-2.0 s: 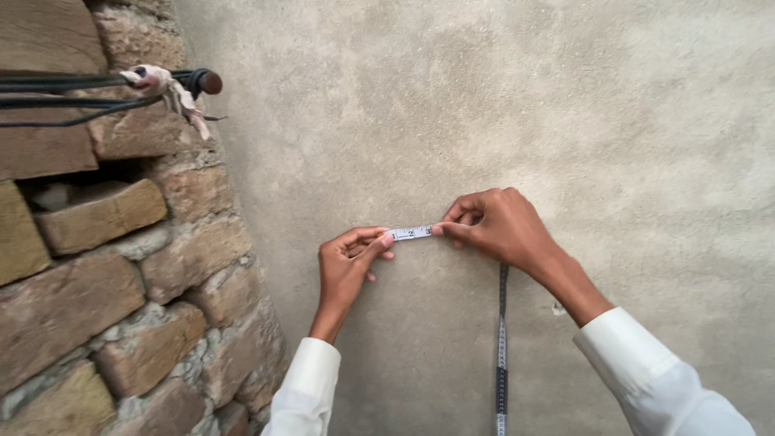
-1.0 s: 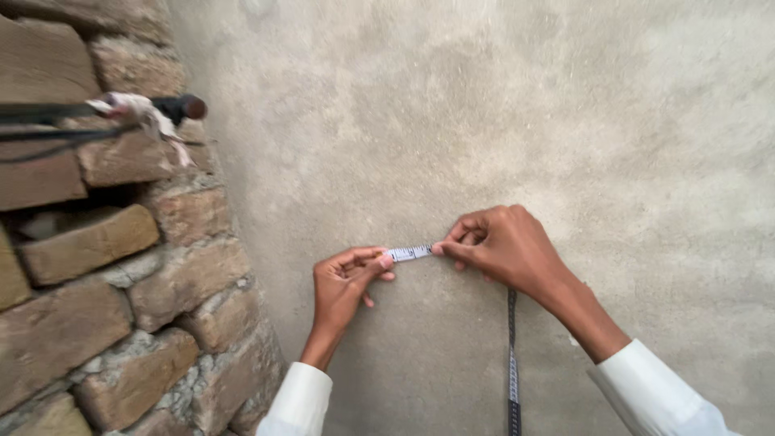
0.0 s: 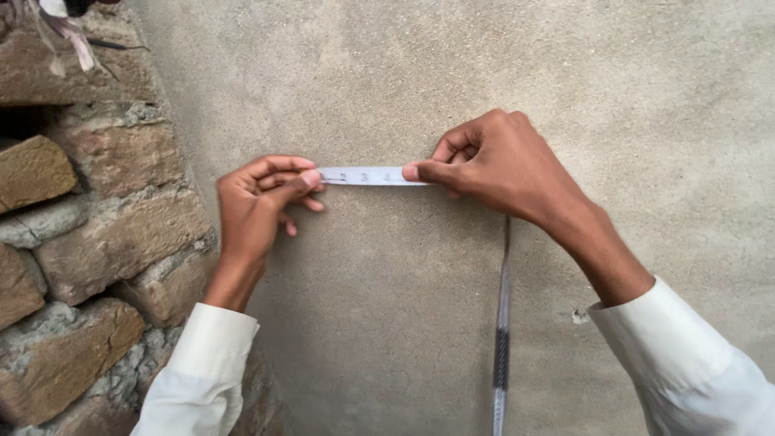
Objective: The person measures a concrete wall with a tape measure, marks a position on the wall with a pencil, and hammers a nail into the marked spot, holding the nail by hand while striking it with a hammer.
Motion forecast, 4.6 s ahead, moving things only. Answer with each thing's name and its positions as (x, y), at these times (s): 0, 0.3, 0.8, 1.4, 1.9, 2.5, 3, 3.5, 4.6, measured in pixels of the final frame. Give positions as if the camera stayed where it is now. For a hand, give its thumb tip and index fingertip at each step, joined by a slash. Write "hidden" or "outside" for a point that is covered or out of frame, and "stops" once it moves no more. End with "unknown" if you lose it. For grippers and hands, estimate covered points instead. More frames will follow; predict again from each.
white and black measuring tape: (375, 176) (365, 175) (367, 180) (363, 183) (360, 181) (357, 187) (359, 188) (405, 185) (437, 181)
left hand: (307, 173)/(310, 165) (249, 180)/(253, 173) (226, 193)/(217, 187) (208, 203)/(206, 186) (199, 196)/(196, 189) (264, 243)/(218, 203) (286, 203)/(198, 191) (309, 190)/(204, 187) (316, 203)/(204, 195)
right hand: (415, 176)/(441, 181) (430, 175)/(450, 175) (432, 170)/(446, 169) (431, 175)/(446, 172) (428, 170)/(444, 166) (427, 178)/(444, 169) (430, 182)/(451, 182) (495, 184)/(516, 185) (540, 176)/(577, 167)

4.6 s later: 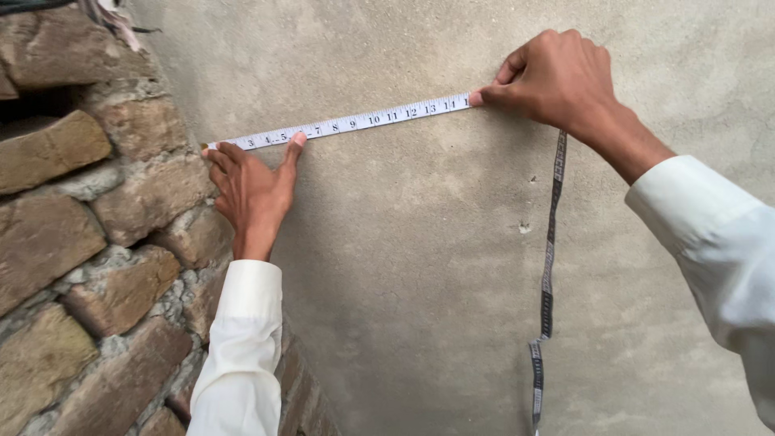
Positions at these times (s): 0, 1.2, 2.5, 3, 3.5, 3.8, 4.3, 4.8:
left hand: (306, 141)/(214, 145) (302, 143)/(219, 143) (294, 133)/(219, 133) (310, 121)/(212, 134) (308, 126)/(212, 138) (309, 129)/(214, 136) (316, 137)/(213, 139) (315, 127)/(201, 132)
right hand: (480, 101)/(509, 91) (481, 101)/(514, 94) (480, 93)/(510, 84) (479, 99)/(508, 95) (477, 109)/(507, 106) (478, 105)/(508, 103) (476, 109)/(508, 107) (471, 101)/(496, 101)

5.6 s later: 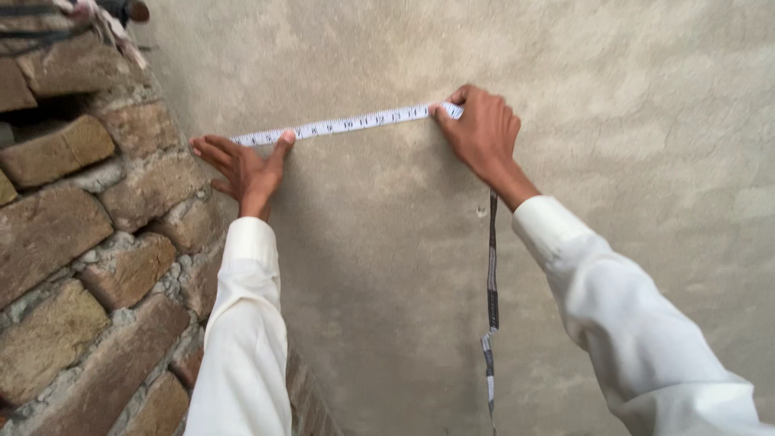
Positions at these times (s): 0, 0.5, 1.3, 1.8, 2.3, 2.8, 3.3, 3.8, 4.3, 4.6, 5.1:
white and black measuring tape: (375, 119) (373, 119) (430, 90) (378, 164) (405, 130) (390, 123) (369, 120) (368, 119) (375, 114) stops
left hand: (300, 132)/(197, 135) (297, 131)/(196, 131) (324, 172)/(325, 167) (360, 181)/(379, 186) (280, 201)/(282, 204) (224, 175)/(223, 175) (199, 160)/(197, 156) (194, 167)/(194, 150) (193, 165)/(191, 150) (220, 184)/(199, 163) (232, 166)/(196, 155)
right hand: (434, 110)/(453, 109) (437, 110)/(453, 113) (407, 89)/(419, 87) (395, 142)/(405, 130) (456, 99)/(464, 96) (443, 105)/(448, 104) (423, 106)/(432, 100) (422, 102)/(430, 96) (432, 101)/(439, 96) stops

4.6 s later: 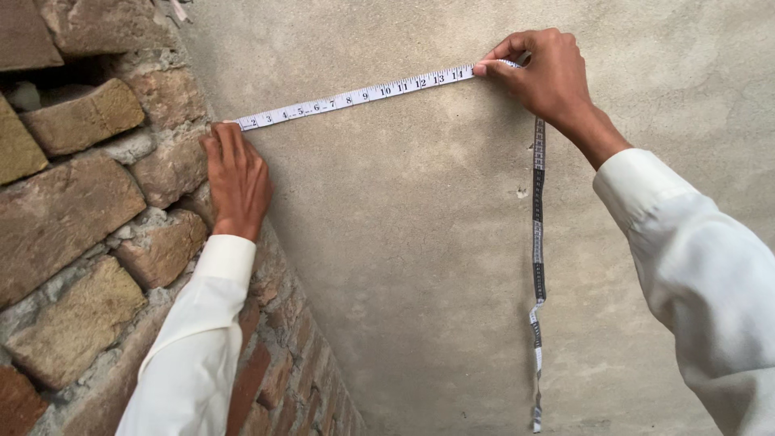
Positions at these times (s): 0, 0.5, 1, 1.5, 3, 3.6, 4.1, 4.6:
left hand: (248, 161)/(226, 139) (261, 142)/(223, 130) (255, 118)/(220, 114) (247, 119)/(219, 115) (306, 123)/(219, 113) (317, 100)/(224, 105) (328, 94)/(227, 100) (332, 97)/(227, 102)
right hand: (481, 69)/(488, 63) (478, 66)/(488, 61) (481, 60)/(497, 56) (480, 60)/(502, 55) (479, 64)/(502, 64) (478, 60)/(506, 60) (475, 63)/(505, 59) (479, 64)/(512, 59)

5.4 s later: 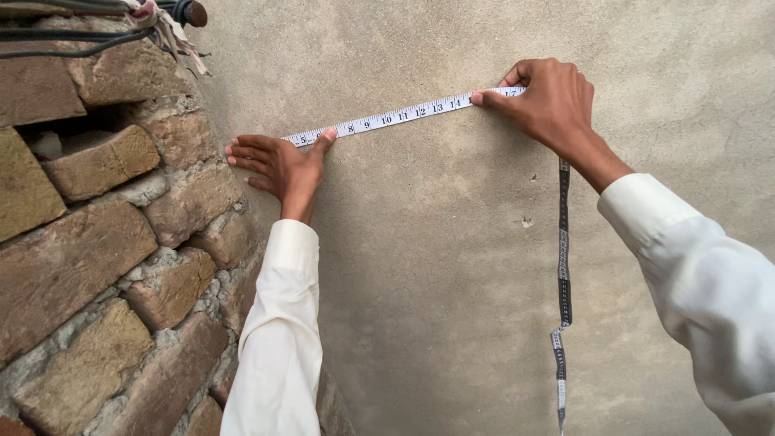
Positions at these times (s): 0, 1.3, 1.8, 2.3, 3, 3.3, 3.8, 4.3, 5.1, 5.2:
left hand: (337, 135)/(234, 140) (338, 132)/(230, 141) (338, 128)/(227, 142) (337, 131)/(227, 142) (324, 141)/(266, 125) (292, 136)/(284, 143) (238, 158)/(230, 154) (236, 152)/(221, 130) (264, 179)/(236, 148) (278, 199)/(241, 156)
right hand: (479, 102)/(509, 98) (481, 102)/(507, 96) (476, 100)/(497, 93) (478, 101)/(496, 101) (476, 77)/(494, 69) (471, 92)/(486, 89) (467, 101)/(486, 96) (477, 99)/(497, 96) stops

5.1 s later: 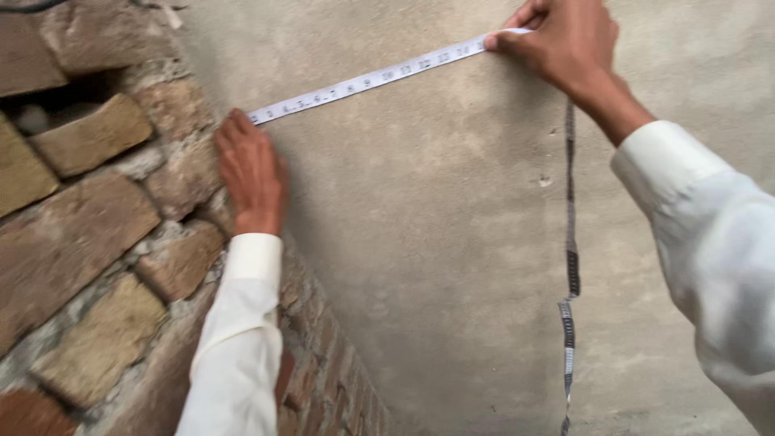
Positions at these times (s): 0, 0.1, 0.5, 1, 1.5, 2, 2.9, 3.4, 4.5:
white and black measuring tape: (421, 63) (421, 63) (421, 63) (423, 70) (423, 71) (423, 70) (425, 71) (477, 57) (503, 55)
left hand: (265, 144)/(232, 111) (281, 165)/(239, 121) (297, 127)/(235, 120) (318, 98)/(233, 116) (323, 97)/(235, 111) (329, 104)/(238, 109) (342, 118)/(236, 118) (477, 120)/(469, 71) (445, 110)/(486, 53)
right hand: (492, 45)/(514, 38) (490, 43)/(512, 34) (495, 42)/(518, 37) (494, 47)/(516, 42) (492, 50)/(521, 47) (489, 51)/(518, 47) (491, 56)/(514, 61) stops

